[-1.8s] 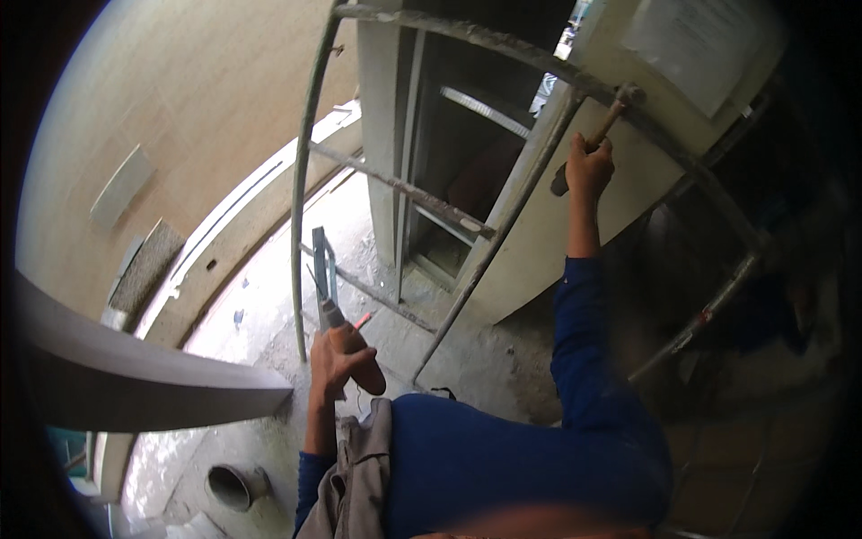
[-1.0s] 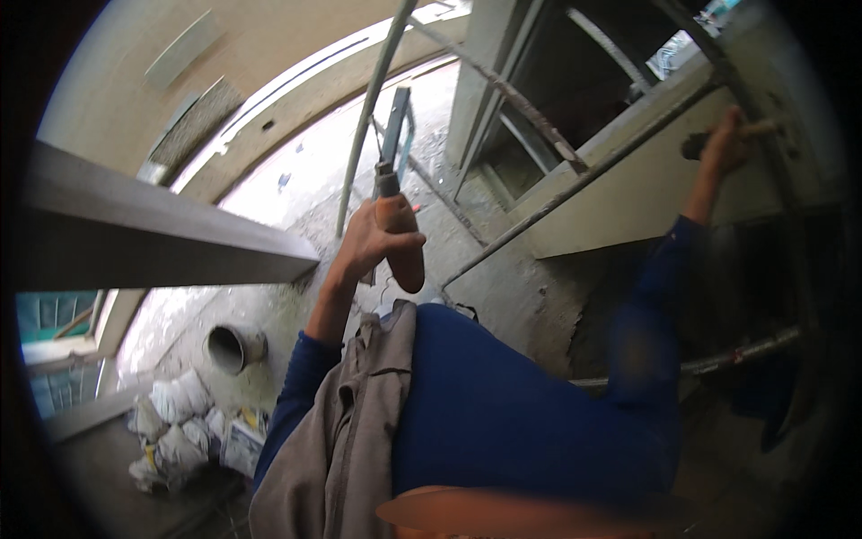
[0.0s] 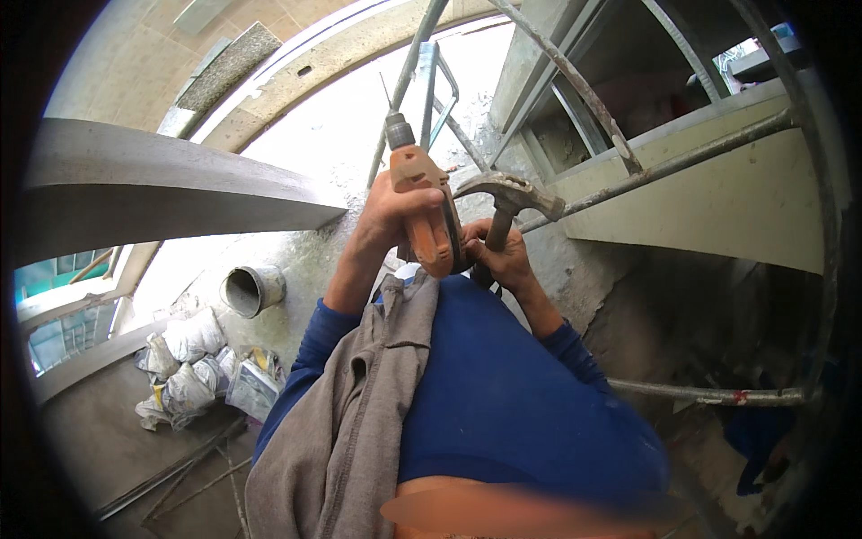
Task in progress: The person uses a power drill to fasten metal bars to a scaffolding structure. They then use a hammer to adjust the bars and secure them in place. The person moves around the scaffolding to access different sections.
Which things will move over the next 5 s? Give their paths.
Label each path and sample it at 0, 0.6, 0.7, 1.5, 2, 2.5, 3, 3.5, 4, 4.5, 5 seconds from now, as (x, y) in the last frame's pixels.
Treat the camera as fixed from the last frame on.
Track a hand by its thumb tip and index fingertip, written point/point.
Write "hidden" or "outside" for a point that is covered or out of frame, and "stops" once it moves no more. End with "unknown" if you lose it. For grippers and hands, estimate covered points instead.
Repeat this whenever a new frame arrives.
orange power drill: (420, 195) (443, 196) (446, 197) (454, 211) (456, 212) (445, 224) (432, 229) (421, 239) (416, 239) (416, 241) (408, 246)
claw hammer: (501, 222) (521, 175) (516, 176) (525, 198) (507, 194) (658, 152) (788, 151) (781, 140) (770, 166) (553, 285) (548, 252)
bent U-shaped metal bar: (427, 88) (455, 90) (453, 97) (470, 111) (465, 116) (463, 122) (439, 122) (418, 133) (413, 135) (395, 147) (362, 186)
left hand: (436, 195)/(439, 174) (460, 217)/(442, 181) (463, 221)/(443, 183) (466, 234)/(457, 185) (468, 236)/(451, 195) (461, 243)/(442, 212) (451, 247)/(433, 222) (441, 256)/(421, 233) (436, 256)/(416, 232) (434, 251)/(413, 230) (433, 257)/(406, 236)
right hand: (468, 244)/(465, 238) (506, 198)/(507, 193) (506, 198)/(512, 194) (504, 221)/(502, 207) (510, 218)/(515, 213) (642, 163)/(640, 153) (788, 132)/(780, 144) (771, 127)/(771, 137) (785, 150)/(783, 152) (548, 280)/(548, 285) (545, 266)/(544, 257)

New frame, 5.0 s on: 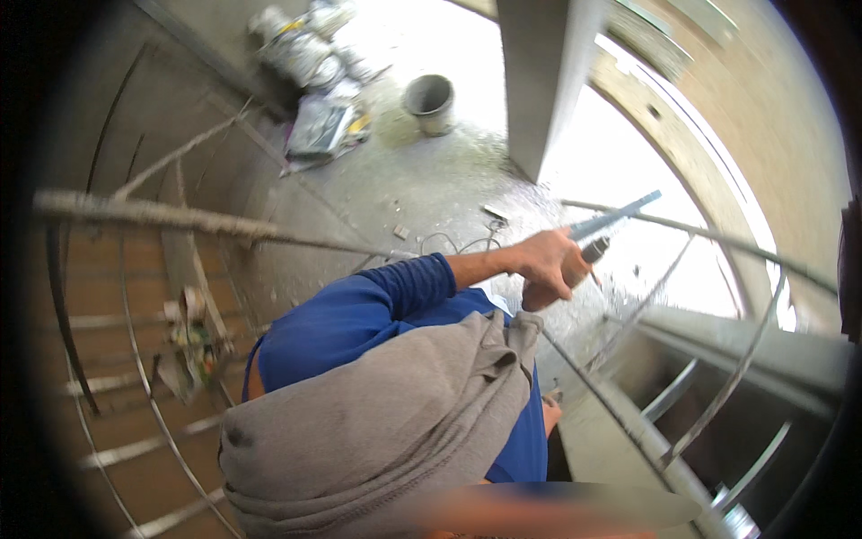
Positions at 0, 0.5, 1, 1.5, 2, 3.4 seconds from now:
orange power drill: (568, 271) (496, 258) (448, 272) (451, 292) (331, 291) (189, 274)
bent U-shaped metal bar: (620, 213) (493, 181) (405, 226) (342, 310) (248, 373) (170, 410)
left hand: (566, 300)/(576, 266) (493, 293)/(493, 263) (435, 296)/(420, 249) (367, 355)/(351, 341) (271, 406)/(262, 394) (201, 450)/(201, 443)
right hand: (540, 399)/(547, 396) (498, 301)/(510, 267) (445, 310)/(441, 277) (462, 318)/(453, 292) (341, 312)/(341, 286) (190, 284)/(196, 272)

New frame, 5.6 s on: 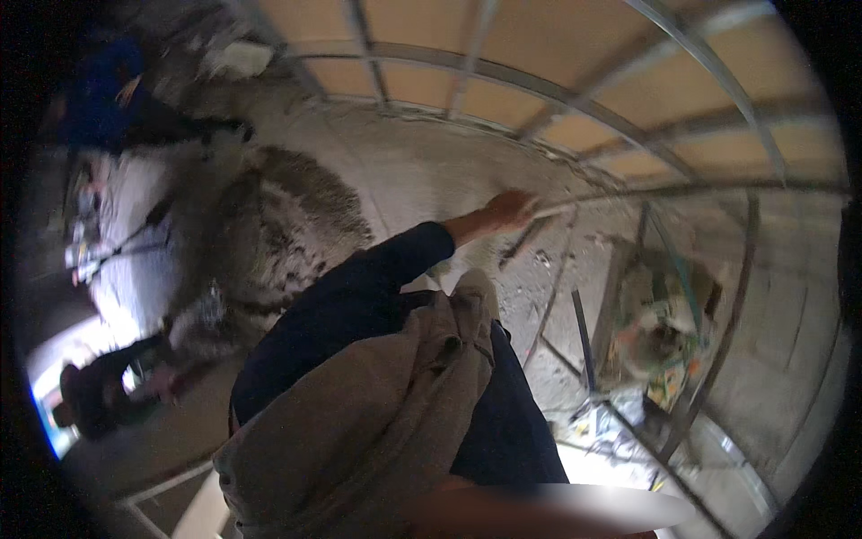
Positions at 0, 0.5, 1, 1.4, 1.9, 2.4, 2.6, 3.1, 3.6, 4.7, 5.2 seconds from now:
left hand: (532, 222)/(536, 203) (290, 271)/(288, 273) (293, 182)/(303, 187) (244, 152)/(249, 157) (208, 98)/(214, 97) (240, 35)/(241, 39) outside outside unknown
right hand: (588, 396)/(587, 397) (495, 210)/(500, 213) (364, 89)/(371, 83) (289, 53)/(300, 46) (289, 77)/(303, 71) (280, 72)/(295, 77) (267, 72)/(279, 80) (316, 1)/(325, 9) outside/(394, 5) outside outside

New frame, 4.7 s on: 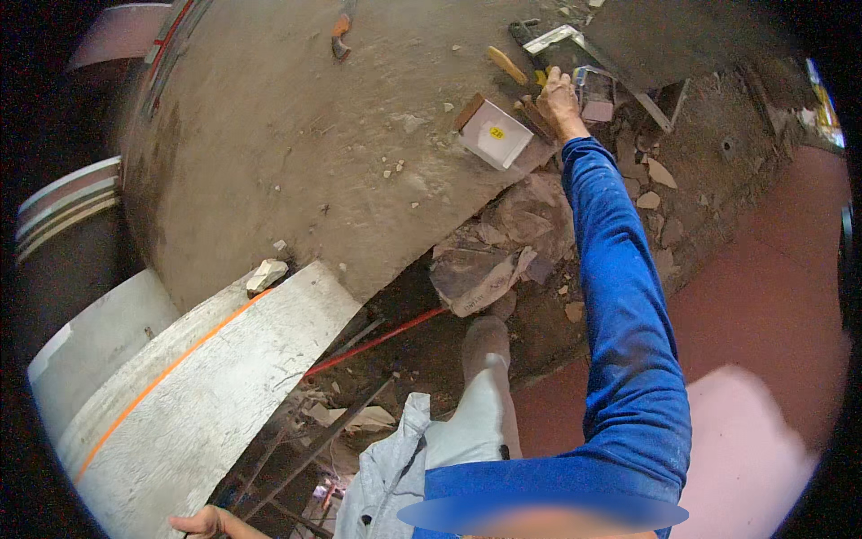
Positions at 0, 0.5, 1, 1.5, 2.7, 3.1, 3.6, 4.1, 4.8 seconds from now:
yellow-handled rivet gun: (537, 65) (529, 60) (366, 184) (339, 488) (338, 500) (375, 517) outside outside outside
left hand: (162, 496)/(161, 528) (186, 518)/outside (183, 496)/(183, 530) (252, 459)/(222, 454) (414, 467)/(419, 462) (414, 487)/(416, 482) (427, 522)/(428, 517) (441, 531)/(443, 526) (535, 524)/(539, 520)
right hand: (535, 91)/(553, 75) (542, 79)/(557, 77) (440, 158)/(452, 149) (350, 428)/(361, 419) (331, 490)/(341, 489) (378, 507)/(380, 502) (417, 531)/(417, 526) outside/(445, 537) outside

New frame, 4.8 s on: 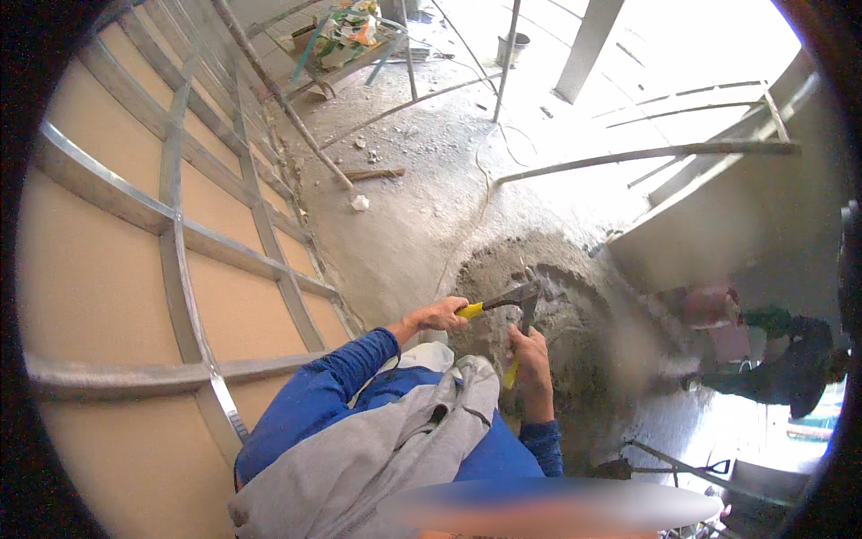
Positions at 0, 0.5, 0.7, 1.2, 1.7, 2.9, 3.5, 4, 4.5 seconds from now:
yellow-handled rivet gun: (509, 310) (463, 205) (447, 149) (414, 102) (409, 99) (439, 60) (454, 48) (440, 62) (436, 63)
small open brown cardboard box: hidden hidden hidden hidden (367, 11) (465, 10) (469, 19) (455, 15) (450, 18)
left hand: (467, 324)/(464, 317) (437, 231)/(438, 229) (433, 158)/(436, 160) (422, 93)/(417, 95) (418, 85)/(413, 87) (447, 44)/(448, 51) (445, 25)/(451, 37) (431, 40)/(439, 51) (429, 42)/(436, 50)
right hand: (511, 325)/(512, 335) (462, 199)/(464, 207) (446, 148)/(450, 156) (448, 44)/(450, 52) (388, 7)/(394, 13) (481, 17)/(477, 19) (486, 23)/(481, 23) (473, 17)/(469, 17) (467, 18)/(463, 17)

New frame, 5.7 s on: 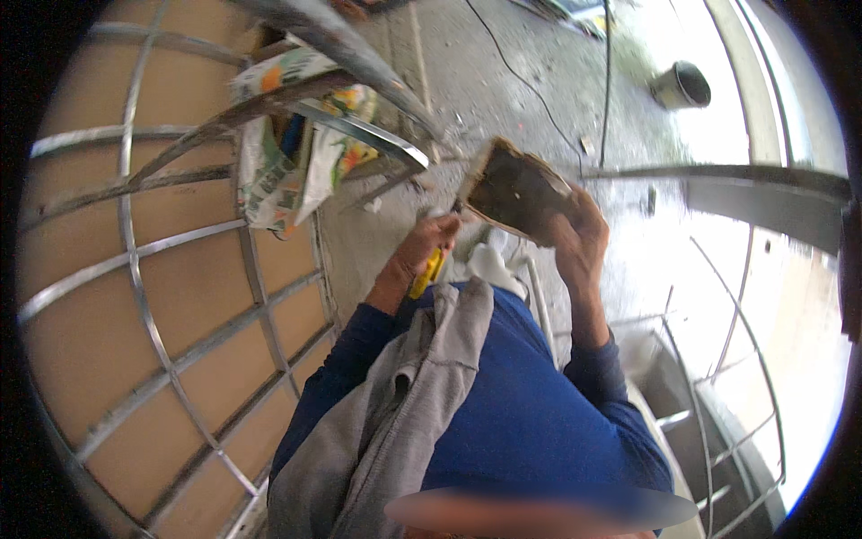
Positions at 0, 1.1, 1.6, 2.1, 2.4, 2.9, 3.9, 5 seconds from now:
yellow-handled rivet gun: (435, 256) (411, 237) (297, 178) (321, 164) (304, 180) (304, 180) hidden hidden
small open brown cardboard box: (519, 193) (386, 24) (386, 24) (386, 24) (386, 24) (386, 24) hidden hidden
left hand: (458, 222)/(464, 230) (415, 262)/(418, 233) (276, 180)/(289, 164) (299, 136)/(292, 129) (266, 147)/(257, 135) (544, 259)/(548, 240) (747, 254)/(745, 246) (782, 255)/(779, 251)
right hand: (560, 210)/(563, 183) (488, 74)/(488, 80) (550, 234)/(553, 234) (530, 267)/(536, 264) (550, 278)/(556, 276) (587, 317)/(588, 317) (703, 333)/(697, 334) (748, 351)/(743, 355)

